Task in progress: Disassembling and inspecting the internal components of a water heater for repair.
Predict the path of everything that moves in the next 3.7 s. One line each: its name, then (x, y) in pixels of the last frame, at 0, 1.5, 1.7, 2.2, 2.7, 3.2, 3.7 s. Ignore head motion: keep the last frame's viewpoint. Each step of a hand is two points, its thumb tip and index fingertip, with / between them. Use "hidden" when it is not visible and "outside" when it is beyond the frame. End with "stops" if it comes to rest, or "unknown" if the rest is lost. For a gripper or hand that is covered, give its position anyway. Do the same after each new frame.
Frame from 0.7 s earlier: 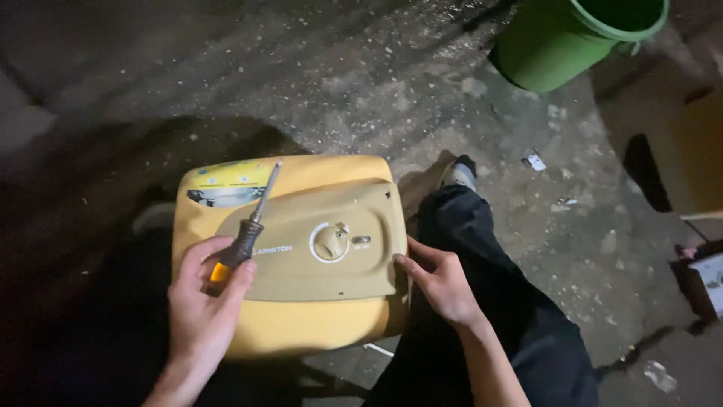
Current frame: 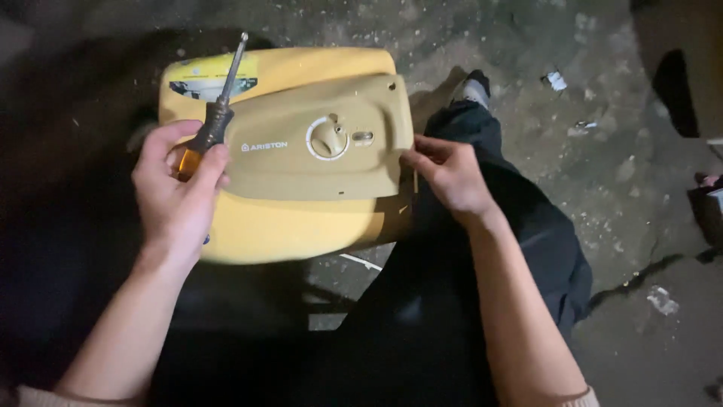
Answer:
screwdriver with black and orange handle: (216, 115) (354, 177) (361, 184) (390, 264) (400, 258) (400, 253) (370, 287)
tan Ariston water heater cover panel: (314, 140) (302, 143) (301, 141) (304, 157) (310, 163) (317, 170) (312, 173)
left hand: (223, 157)/(201, 128) (346, 207)/(335, 178) (354, 210)/(343, 192) (364, 233)/(359, 237) (372, 223)/(369, 224) (372, 216)/(365, 221) (344, 237)/(330, 253)
right hand: (408, 157)/(405, 137) (412, 149)/(403, 158) (403, 160)/(395, 166) (409, 175)/(386, 190) (408, 187)/(385, 198) (414, 198)/(389, 198) (435, 219)/(400, 215)

